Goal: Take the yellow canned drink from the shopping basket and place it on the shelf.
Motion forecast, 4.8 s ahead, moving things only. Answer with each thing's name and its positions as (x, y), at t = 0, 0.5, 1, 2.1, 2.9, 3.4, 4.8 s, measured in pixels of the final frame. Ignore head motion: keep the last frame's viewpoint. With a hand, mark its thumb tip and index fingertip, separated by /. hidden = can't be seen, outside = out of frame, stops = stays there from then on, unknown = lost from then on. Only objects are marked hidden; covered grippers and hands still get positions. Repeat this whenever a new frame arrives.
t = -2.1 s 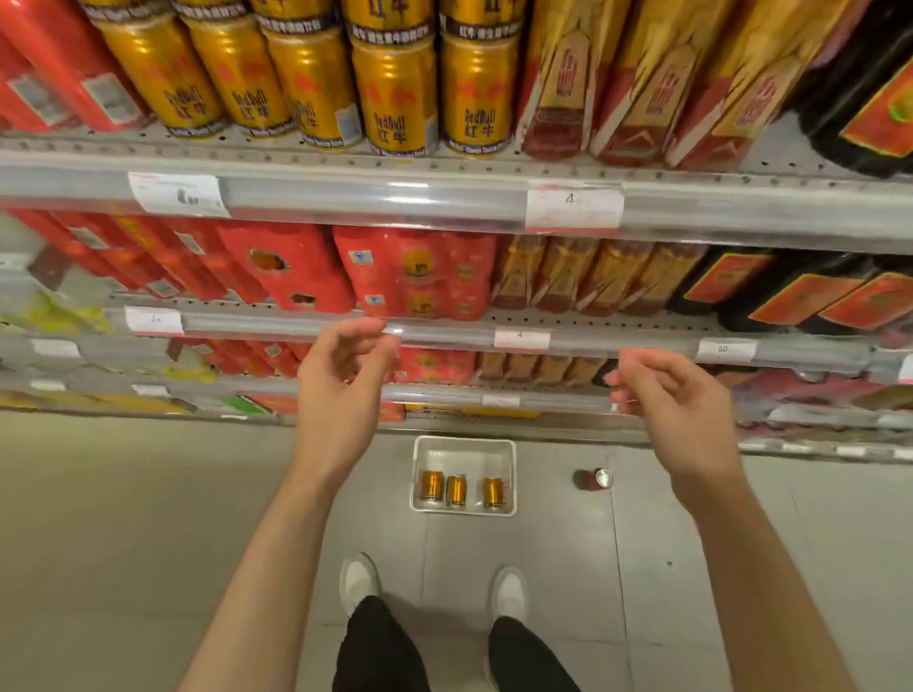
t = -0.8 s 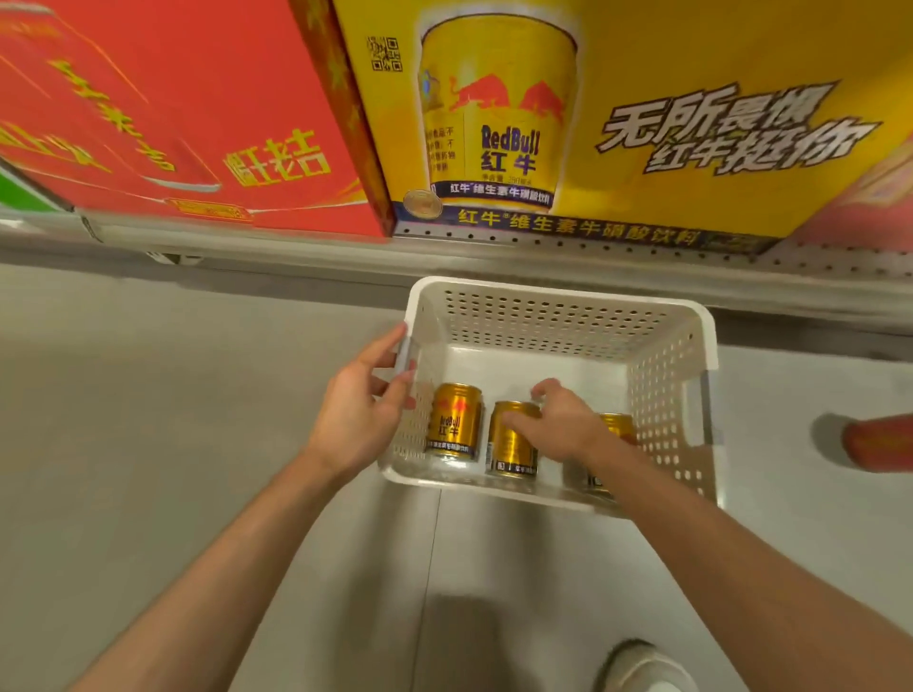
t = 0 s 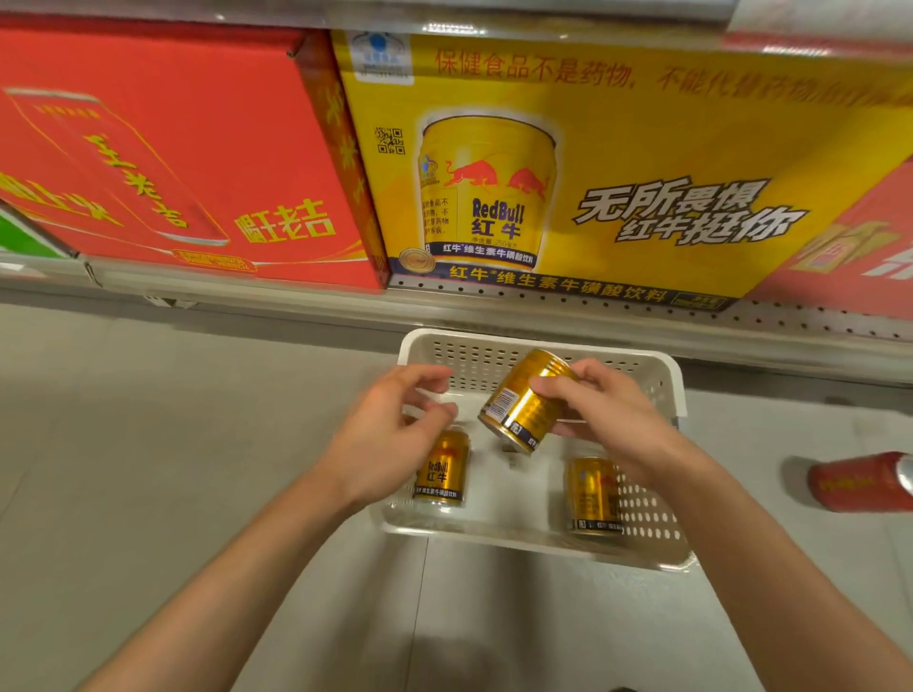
gold Red Bull can: (526, 399) (484, 381) (416, 387) hidden hidden hidden hidden
gold Red Bull can: (595, 495) (595, 495) (564, 491) hidden hidden hidden hidden
left hand: (451, 402)/(454, 365) (511, 417)/(477, 350) (445, 421)/(404, 355) unknown
right hand: (532, 387)/(544, 384) (538, 345)/(522, 357) (546, 482)/(575, 451) unknown

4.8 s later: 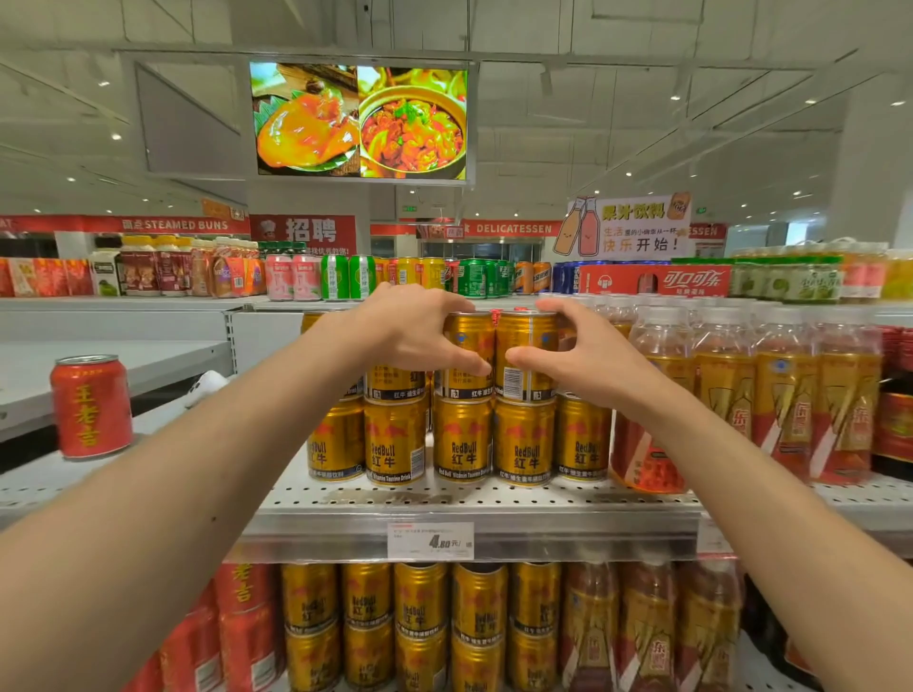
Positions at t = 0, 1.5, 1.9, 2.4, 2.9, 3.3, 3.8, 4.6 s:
left hand: (500, 360)/(479, 301) outside outside outside outside outside outside outside
right hand: (508, 348)/(535, 294) outside outside outside outside outside outside outside

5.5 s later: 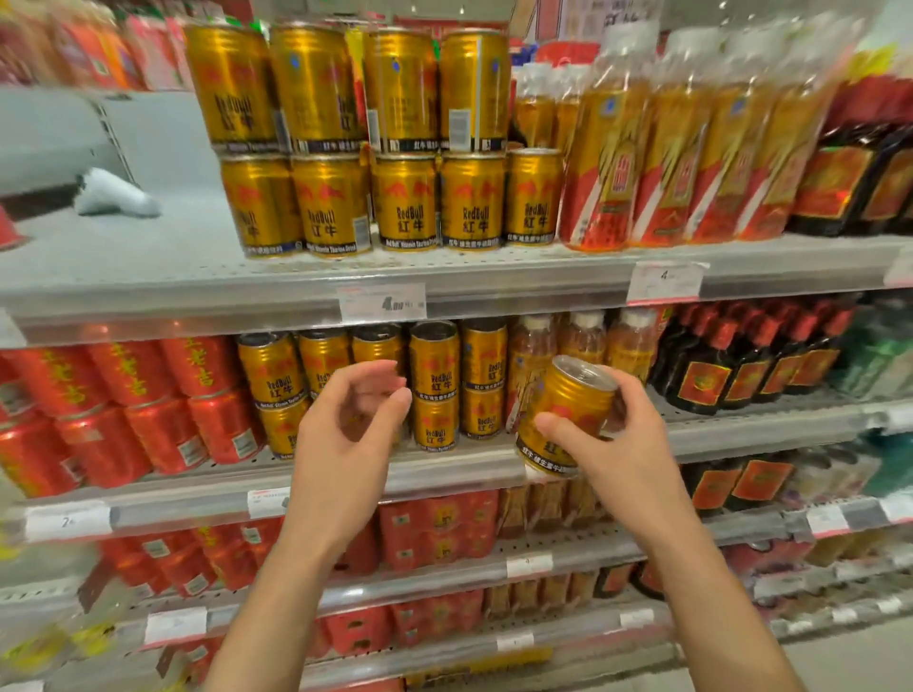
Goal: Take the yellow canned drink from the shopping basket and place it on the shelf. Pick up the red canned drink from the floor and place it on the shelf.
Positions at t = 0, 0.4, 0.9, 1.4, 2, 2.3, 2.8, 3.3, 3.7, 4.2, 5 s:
gold Red Bull can: (566, 415) (583, 248) (588, 46) (552, 68) (541, 93) (541, 91) (542, 99) stops
left hand: (402, 391)/(400, 369) (414, 200)/(404, 166) (492, 52)/outside (498, 85)/(491, 14) (499, 79)/(495, 7) (500, 79)/(493, 2) (423, 181)/(413, 154) (416, 515)/(411, 502) (541, 565)/(535, 553) (583, 651)/(586, 638) outside/(577, 690)
right hand: (540, 415)/(580, 364) (550, 254)/(598, 191) (550, 71)/outside (530, 65)/(540, 9) (520, 86)/(532, 61) (527, 75)/(539, 53) (595, 159)/(591, 156) (617, 522)/(613, 518) (700, 566)/(694, 561) (699, 651)/(693, 649) outside

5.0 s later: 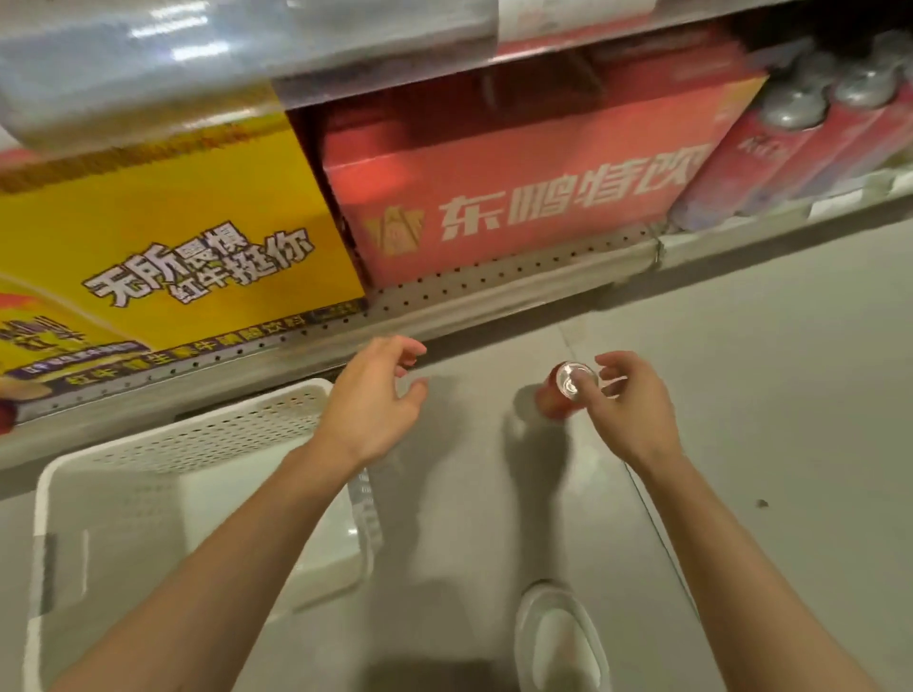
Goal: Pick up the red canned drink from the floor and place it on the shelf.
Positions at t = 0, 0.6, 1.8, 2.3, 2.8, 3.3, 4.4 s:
left hand: (424, 379)/(424, 350) (392, 397)/(396, 371) unknown
right hand: (576, 376)/(595, 363) (540, 395)/(579, 364) unknown

